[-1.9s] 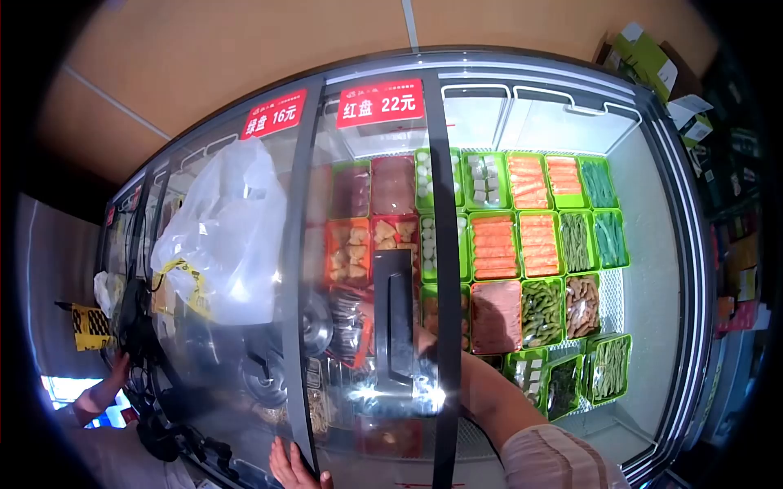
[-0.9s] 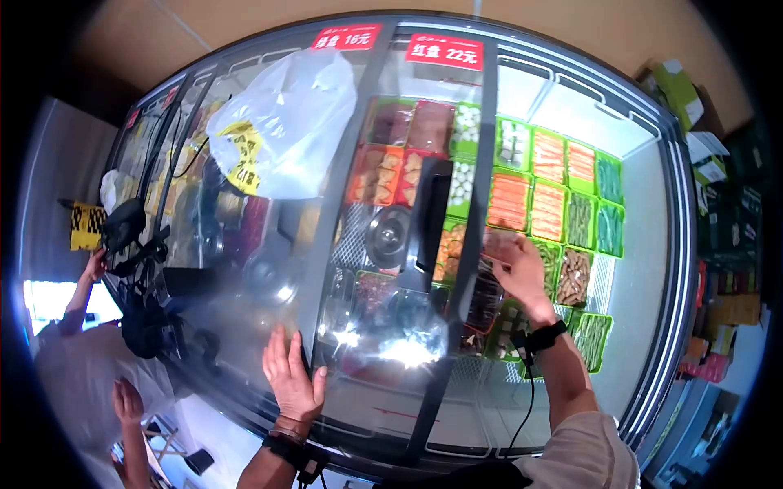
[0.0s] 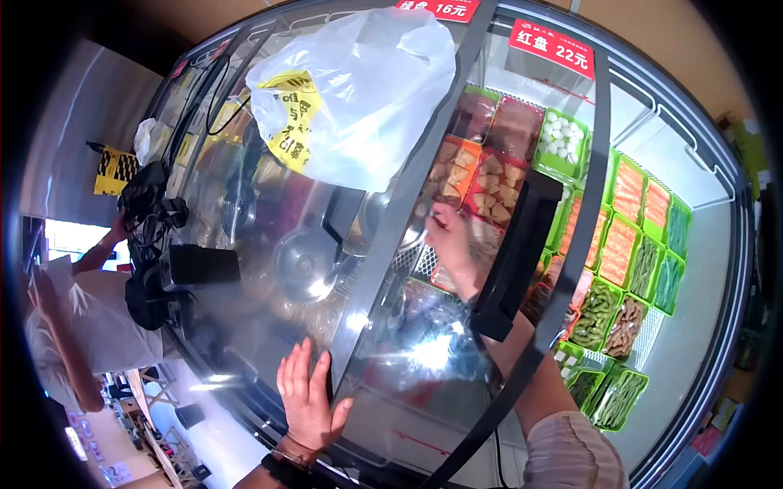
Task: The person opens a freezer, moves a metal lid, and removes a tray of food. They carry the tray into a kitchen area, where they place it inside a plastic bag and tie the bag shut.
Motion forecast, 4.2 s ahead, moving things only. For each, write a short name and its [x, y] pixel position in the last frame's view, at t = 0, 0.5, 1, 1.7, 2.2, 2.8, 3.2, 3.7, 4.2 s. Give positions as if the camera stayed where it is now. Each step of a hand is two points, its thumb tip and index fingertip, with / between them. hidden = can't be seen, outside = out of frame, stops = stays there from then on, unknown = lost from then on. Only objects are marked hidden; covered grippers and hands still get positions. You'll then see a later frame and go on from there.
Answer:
orange plastic-wrapped tray of dark food strips: [548, 313] [548, 313] [548, 313] [548, 313] [548, 313] [548, 313] [548, 313] [535, 328] [576, 418]
small steel pot with lid: [398, 219] [393, 231] [390, 224] [568, 218] [680, 243] stops
left hand: [353, 397]/[324, 354] [352, 397]/[320, 354] [358, 397]/[325, 354] [367, 406]/[337, 364] [382, 409]/[349, 369] [378, 403]/[346, 362] [359, 399]/[332, 358] [346, 396]/[325, 361] [345, 404]/[318, 374]
right hand: [425, 220]/[427, 210] [404, 224]/[405, 220] [415, 267]/[414, 264] [583, 248]/[584, 245] [679, 269]/[681, 273] [684, 255]/[680, 257] [636, 301]/[633, 296] [544, 340]/[550, 334] [594, 426]/[594, 420]

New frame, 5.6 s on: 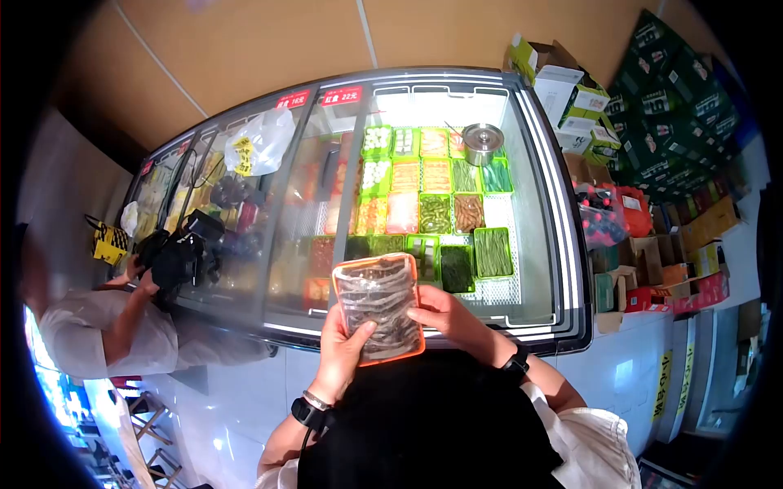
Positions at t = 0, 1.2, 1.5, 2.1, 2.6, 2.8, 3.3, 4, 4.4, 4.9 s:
orange plastic-wrapped tray of dark food strips: [378, 308] [438, 322] [459, 327] [520, 330] [515, 332] [517, 329] [517, 321] [519, 319] [519, 321] [568, 311]
sliding glass freezer door with black handle: [313, 186] [313, 186] [313, 186] [313, 186] [313, 186] [313, 186] [319, 192] [336, 199] [365, 193] [404, 196]
left hand: [374, 322]/[362, 299] [424, 356]/[432, 333] [429, 363]/[440, 348] [386, 347]/[390, 339] [358, 292]/[360, 286] [337, 256]/[337, 249] [328, 190]/[313, 176] [344, 189]/[338, 181] [420, 188]/[416, 178] [508, 194]/[502, 178]
right hand: [411, 311]/[396, 295] [477, 338]/[470, 309] [510, 313]/[492, 307] [559, 325]/[543, 319] [558, 321]/[540, 319] [559, 322]/[543, 321] [557, 320]/[542, 319] [559, 321]/[544, 318] [562, 322]/[542, 318] [605, 312]/[586, 313]

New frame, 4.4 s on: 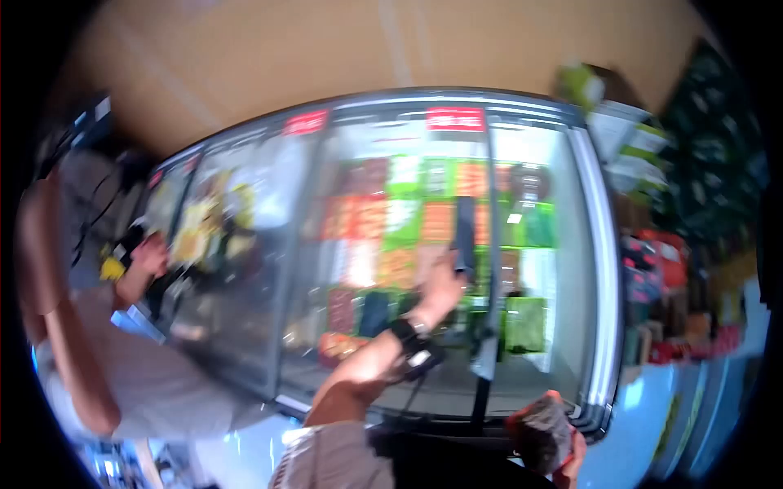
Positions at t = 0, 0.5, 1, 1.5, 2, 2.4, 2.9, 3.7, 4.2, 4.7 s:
orange plastic-wrapped tray of dark food strips: [542, 434] [585, 429] [611, 413] [573, 382] [552, 348] [550, 388] [548, 384] outside outside outside
sliding glass freezer door with black handle: [391, 244] [447, 252] [455, 249] [426, 269] stops
left hand: [460, 273]/[454, 256] [559, 282]/[555, 260] [575, 300]/[584, 272] [458, 438]/[463, 422] [434, 468]/[437, 457] [381, 488]/[385, 481] outside outside outside outside
right hand: [583, 435]/[565, 425] [626, 425]/[608, 419] [645, 414]/[632, 405] [613, 383]/[597, 375] [581, 353]/[580, 346] [568, 420]/[587, 404] [532, 418]/[578, 376] outside outside outside

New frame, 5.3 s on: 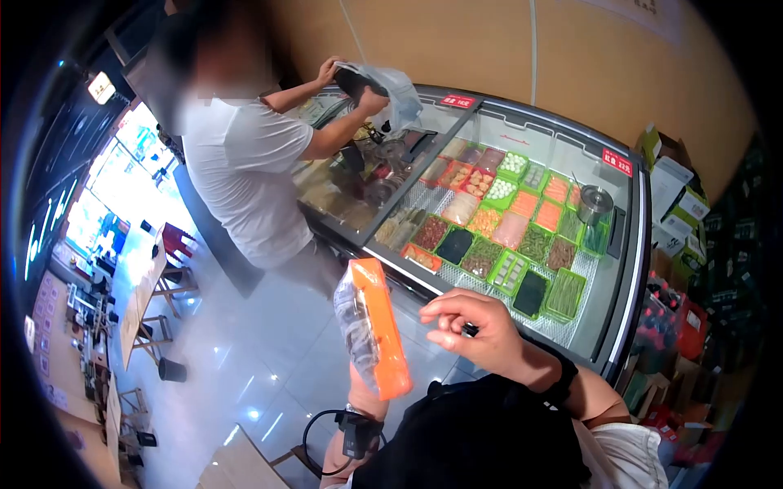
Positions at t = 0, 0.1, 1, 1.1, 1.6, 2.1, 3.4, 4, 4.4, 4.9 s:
orange plastic-wrapped tray of dark food strips: [372, 328] [374, 333] [413, 363] [415, 364] [404, 367] [394, 327] [469, 340] [458, 336] [446, 333] [477, 295]
left hand: [359, 332]/[378, 317] [365, 338]/[384, 324] [388, 347]/[405, 337] [394, 351]/[407, 339] [386, 352]/[393, 339] [367, 332]/[380, 313] [404, 329]/[413, 339] [405, 311]/[414, 315] [512, 395]/[517, 390] [435, 394]/[449, 384]
right hand: [435, 340]/[425, 313] [431, 344]/[420, 316] [468, 301]/[475, 294] [466, 282]/[476, 276] [461, 282]/[462, 288] [464, 309]/[447, 305] [505, 309]/[499, 318] [484, 315]/[486, 312] [478, 310]/[478, 308] [521, 266]/[513, 270]

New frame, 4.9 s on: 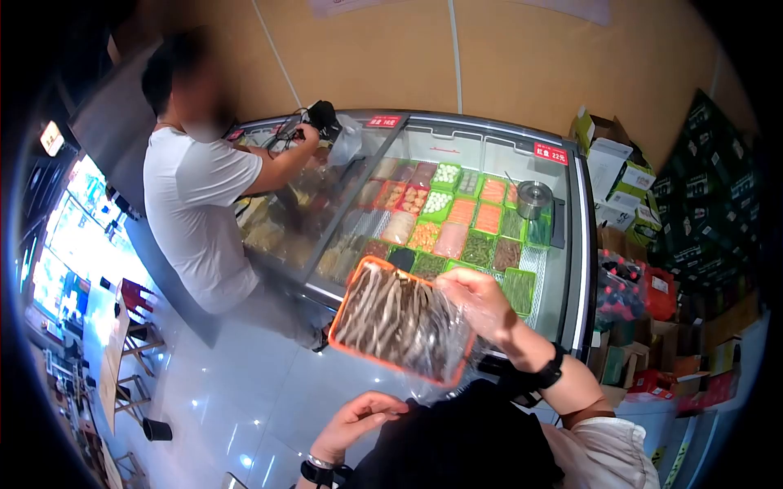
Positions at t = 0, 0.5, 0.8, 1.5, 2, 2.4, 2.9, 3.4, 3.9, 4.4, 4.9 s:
orange plastic-wrapped tray of dark food strips: [403, 322] [449, 444] [453, 449] [387, 367] [383, 365] [381, 355] [377, 345] [374, 336] [370, 327] [364, 316] [399, 377]
left hand: [386, 419]/[399, 407] [388, 419]/[398, 406] [391, 416]/[402, 408] [336, 384]/[316, 372] [339, 375]/[326, 366] [326, 375]/[310, 366] unknown
right hand: [441, 286]/[436, 290] [536, 378]/[515, 353] [543, 392]/[522, 366] [416, 328]/[413, 325] [412, 328]/[407, 326] [412, 319]/[406, 319] unknown

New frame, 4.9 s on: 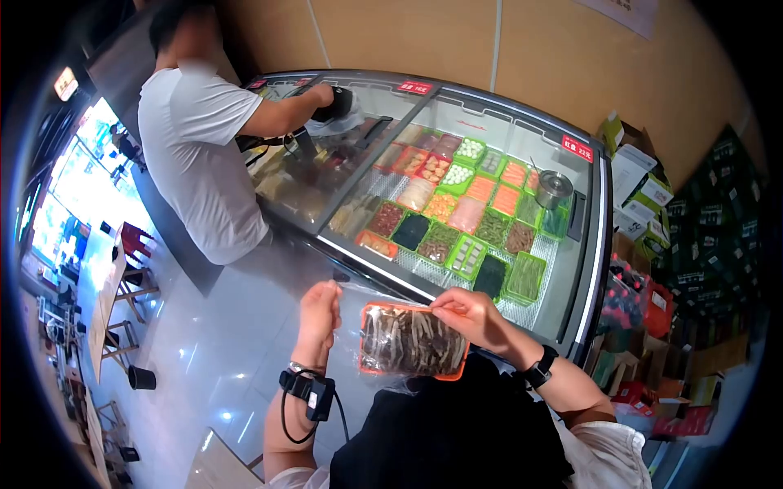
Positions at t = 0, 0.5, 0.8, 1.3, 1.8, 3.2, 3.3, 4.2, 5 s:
orange plastic-wrapped tray of dark food strips: [414, 341] [431, 307] [429, 310] [439, 355] [441, 360] [413, 338] [408, 328] [439, 358] [429, 390]
left hand: [333, 284]/[339, 295] [354, 324]/[362, 328] [369, 339]/[367, 340] [343, 338]/[334, 309] [381, 359]/[384, 342] [407, 326]/[410, 312] [401, 317]/[408, 306] [368, 338]/[375, 336] [390, 354]/[392, 351]
right hand: [438, 314]/[436, 309] [463, 281]/[463, 282] [464, 284]/[462, 286] [461, 317]/[461, 319] [464, 321]/[463, 323] [436, 304]/[431, 311] [436, 297]/[431, 304] [452, 318]/[451, 323] [429, 336]/[430, 342]

